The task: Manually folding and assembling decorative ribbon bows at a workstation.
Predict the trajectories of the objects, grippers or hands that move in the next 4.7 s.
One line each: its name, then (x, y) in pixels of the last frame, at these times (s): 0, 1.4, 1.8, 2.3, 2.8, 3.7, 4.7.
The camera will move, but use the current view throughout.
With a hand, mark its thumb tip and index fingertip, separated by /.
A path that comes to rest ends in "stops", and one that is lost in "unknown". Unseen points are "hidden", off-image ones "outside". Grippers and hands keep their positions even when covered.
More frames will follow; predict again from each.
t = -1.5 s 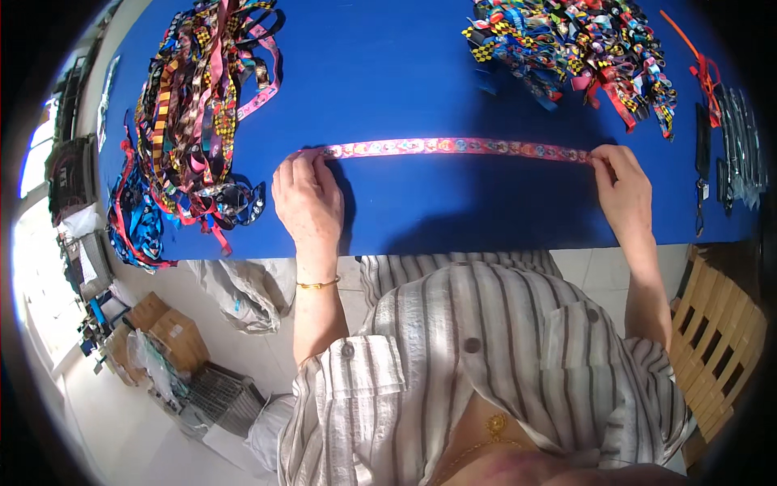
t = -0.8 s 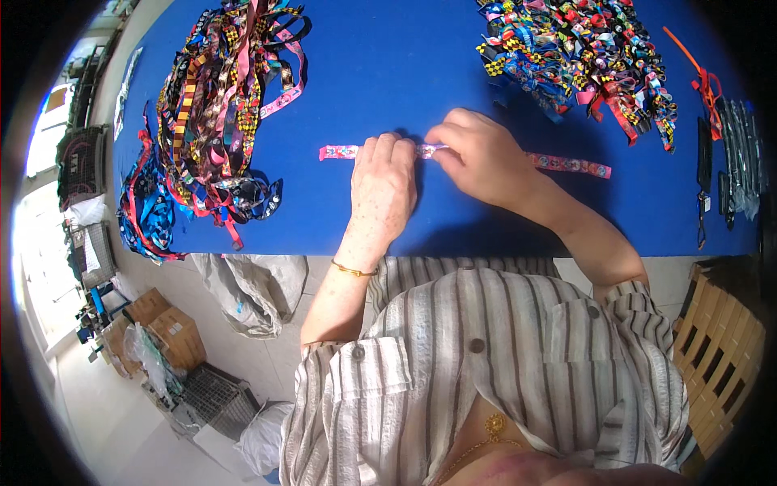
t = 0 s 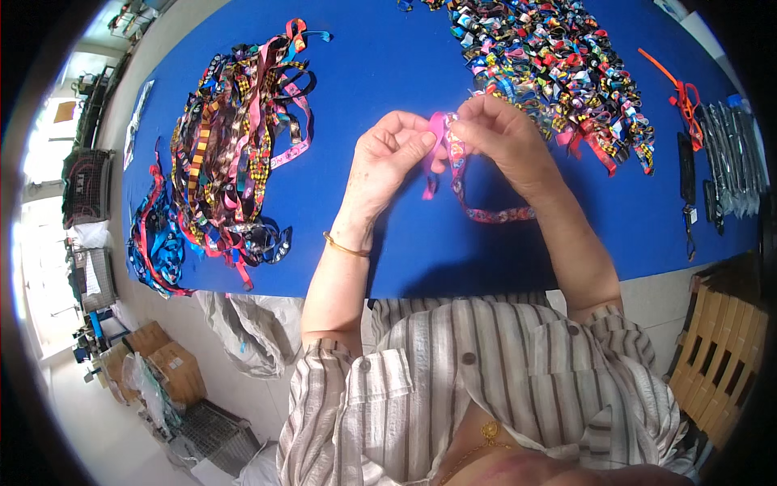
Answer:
pink patterned ribbon: (456, 164) (444, 172) (445, 175) (446, 173) (420, 145) (400, 144) (437, 156)
left hand: (431, 133)/(436, 128) (439, 150)/(440, 144) (439, 153)/(440, 148) (437, 152)/(439, 149) (400, 128)/(406, 130) (373, 122)/(381, 127) (435, 151)/(442, 156)
right hand: (457, 125)/(457, 125) (444, 137)/(452, 130) (443, 143)/(448, 139) (445, 142)/(445, 132) (426, 172)/(428, 160) (440, 158)/(439, 146) (451, 135)/(439, 148)

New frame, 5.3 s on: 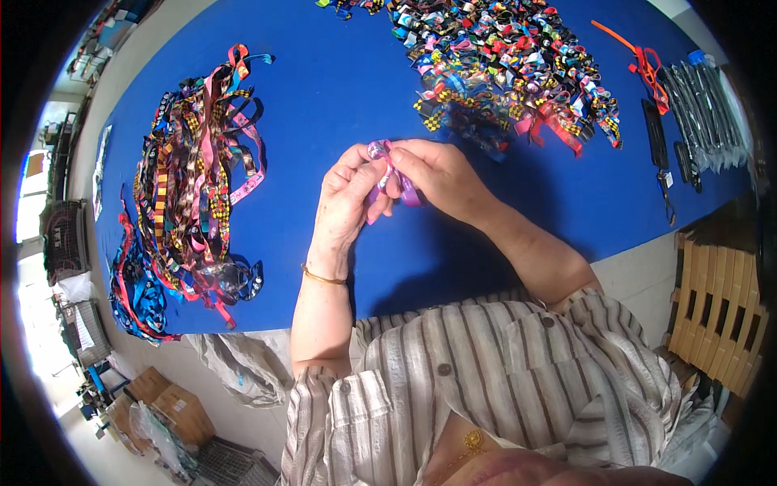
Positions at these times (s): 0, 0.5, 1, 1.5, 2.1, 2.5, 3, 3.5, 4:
pink patterned ribbon: (387, 168) (378, 160) (373, 151) (373, 155) (373, 161) (371, 168) (380, 154) (382, 154) (389, 169)
left hand: (378, 159)/(391, 157) (367, 151)/(379, 150) (344, 148)/(355, 140) (340, 150)/(353, 142) (340, 145)/(355, 140) (350, 146)/(365, 144) (363, 150)/(365, 150) (371, 154)/(373, 148) (394, 171)/(392, 158)
right hand: (396, 150)/(387, 171) (396, 152)/(393, 174) (414, 132)/(398, 127) (419, 125)/(405, 119) (407, 141)/(398, 146) (403, 145)/(391, 148) (403, 148)/(404, 128) (401, 156)/(400, 149) (403, 163)/(404, 165)

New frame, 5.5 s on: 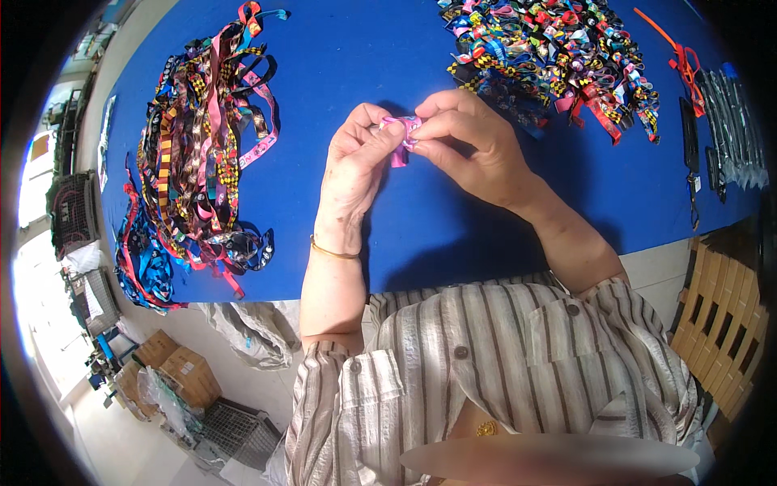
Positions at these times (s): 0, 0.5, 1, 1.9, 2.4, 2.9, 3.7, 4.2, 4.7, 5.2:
pink patterned ribbon: (404, 131) (414, 137) (418, 138) (403, 130) (396, 132) (400, 135) (410, 159) (425, 135) (434, 119) (422, 121)
left hand: (393, 124)/(393, 124) (416, 147)/(395, 143) (423, 149)/(404, 146) (412, 143)/(391, 143) (401, 140)/(382, 146) (405, 142)/(385, 148) (402, 154)/(394, 160) (419, 143)/(413, 145) (422, 145)/(409, 128) (403, 133)/(397, 109)
right hand: (421, 148)/(425, 137) (431, 151)/(420, 114) (430, 149)/(422, 123) (416, 146)/(418, 128) (410, 145)/(413, 129) (417, 144)/(424, 137) (416, 139)/(415, 155) (441, 120)/(444, 128) (462, 99)/(463, 99) (450, 111)/(450, 106)

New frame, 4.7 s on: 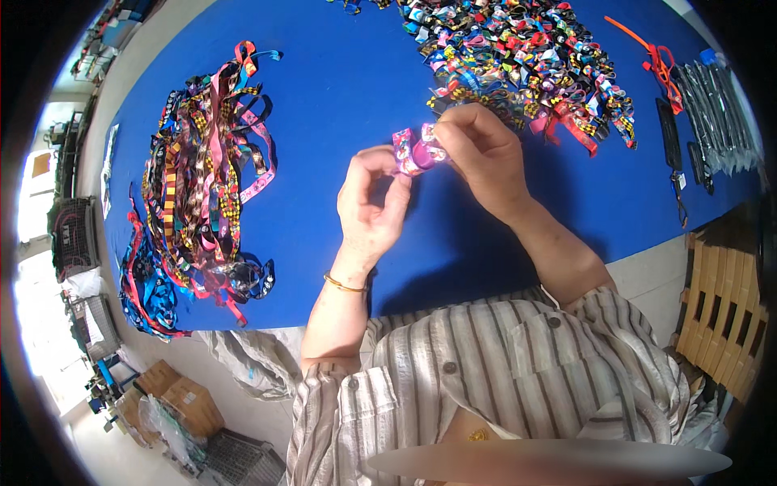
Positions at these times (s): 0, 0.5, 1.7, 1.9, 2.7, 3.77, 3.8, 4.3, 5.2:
pink patterned ribbon: (418, 151) (407, 154) (399, 164) (400, 163) (408, 171) (402, 165) (401, 164) (405, 159) (408, 163)
left hand: (409, 175)/(396, 160) (391, 165)/(384, 144) (384, 159)/(378, 158) (389, 158)/(381, 159) (401, 173)/(387, 165) (379, 155)/(382, 160) (377, 154)/(382, 160) (380, 154)/(386, 161) (405, 165)/(386, 159)
right hand: (441, 131)/(442, 130) (431, 143)/(431, 138) (418, 160)/(416, 156) (416, 159)/(416, 158) (432, 146)/(435, 143) (413, 154)/(414, 161) (414, 153)/(415, 159) (427, 134)/(426, 138) (419, 153)/(419, 160)

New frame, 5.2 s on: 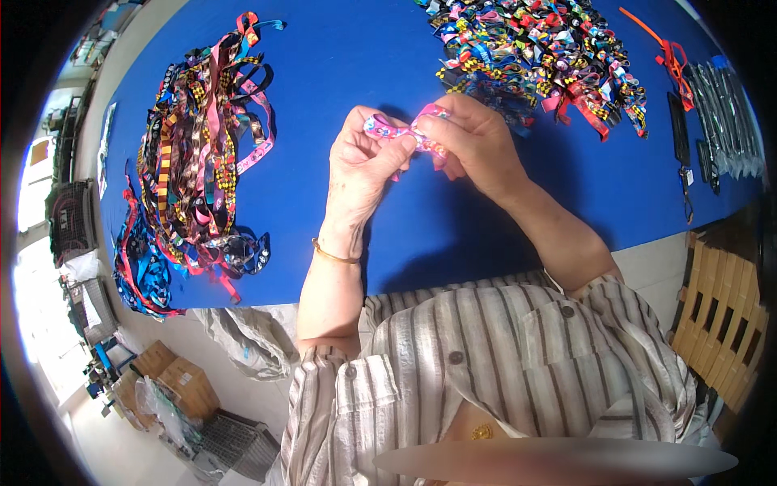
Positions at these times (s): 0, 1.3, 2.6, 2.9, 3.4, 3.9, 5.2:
left hand: (409, 136)/(389, 129) (396, 126)/(403, 119) (391, 123)/(400, 119) (398, 126)/(404, 123) (411, 138)/(417, 131) (383, 125)/(405, 119) (374, 121)/(400, 132)
right hand: (424, 124)/(423, 131) (422, 116)/(418, 115) (430, 120)/(417, 103) (430, 127)/(411, 102) (430, 122)/(423, 121) stops

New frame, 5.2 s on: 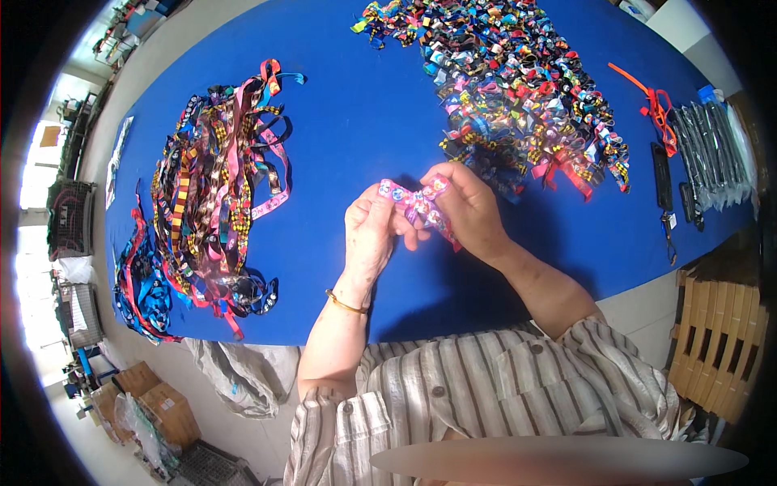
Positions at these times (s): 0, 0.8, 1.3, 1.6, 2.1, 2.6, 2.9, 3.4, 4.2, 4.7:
pink patterned ribbon: (418, 202) (420, 200) (419, 201) (418, 211) (424, 223) (404, 195) (389, 196) (381, 198) (393, 197) (395, 193)
left hand: (383, 186)/(406, 197) (411, 196)/(414, 200) (412, 195)/(415, 198) (417, 206)/(416, 208) (439, 231)/(436, 230) (406, 194)/(405, 204) (388, 183)/(374, 194) (337, 178)/(333, 175) (381, 214)/(383, 189) (386, 217)/(390, 188)
right hand: (437, 183)/(427, 183) (436, 183)/(426, 184) (429, 184)/(427, 194) (428, 187)/(428, 195) (420, 205)/(425, 207) (417, 200)/(414, 187) (411, 216)/(418, 210) (420, 209)/(434, 212) (381, 176)/(386, 169) (382, 169)/(387, 165)

